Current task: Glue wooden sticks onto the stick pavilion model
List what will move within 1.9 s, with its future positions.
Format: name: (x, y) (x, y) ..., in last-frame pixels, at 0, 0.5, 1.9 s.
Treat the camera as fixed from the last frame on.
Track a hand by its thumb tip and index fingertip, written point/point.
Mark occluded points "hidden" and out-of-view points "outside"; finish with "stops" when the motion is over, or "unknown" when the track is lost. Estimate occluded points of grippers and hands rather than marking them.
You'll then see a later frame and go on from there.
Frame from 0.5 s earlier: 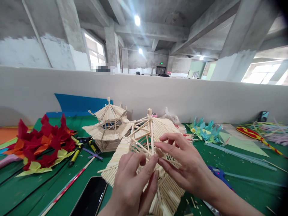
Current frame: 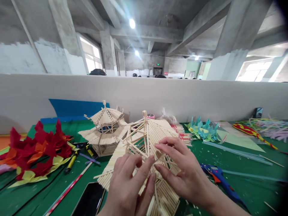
left hand: (147, 174)/(156, 159) (146, 173)/(154, 155) (145, 171)/(152, 153)
right hand: (160, 166)/(155, 148) (165, 170)/(163, 166) (156, 164)/(154, 167)

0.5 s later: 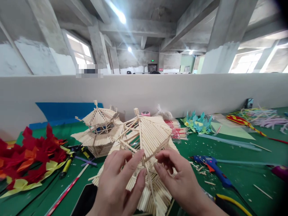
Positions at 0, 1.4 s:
right hand: (157, 166)/(156, 162) (148, 161)/(146, 165)

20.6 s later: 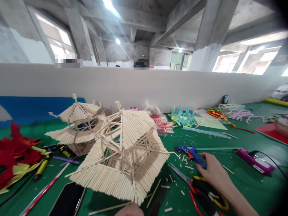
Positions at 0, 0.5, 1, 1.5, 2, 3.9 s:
blue hot glue gun: (191, 153) (197, 144) (180, 134) (172, 145) (169, 148) (170, 143)
right hand: (200, 163)/(202, 157) (198, 147)/(198, 154) (183, 149)/(177, 144) (173, 164)/(164, 153) (169, 168)/(163, 152) (169, 162)/(165, 148)

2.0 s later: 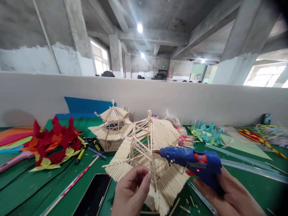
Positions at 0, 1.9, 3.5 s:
blue hot glue gun: (197, 162) (199, 157) (210, 172)
short wooden stick: (149, 173) hidden (154, 184)
right hand: (197, 183)/(190, 165) (198, 176)/(192, 161) (174, 186)/(171, 186)

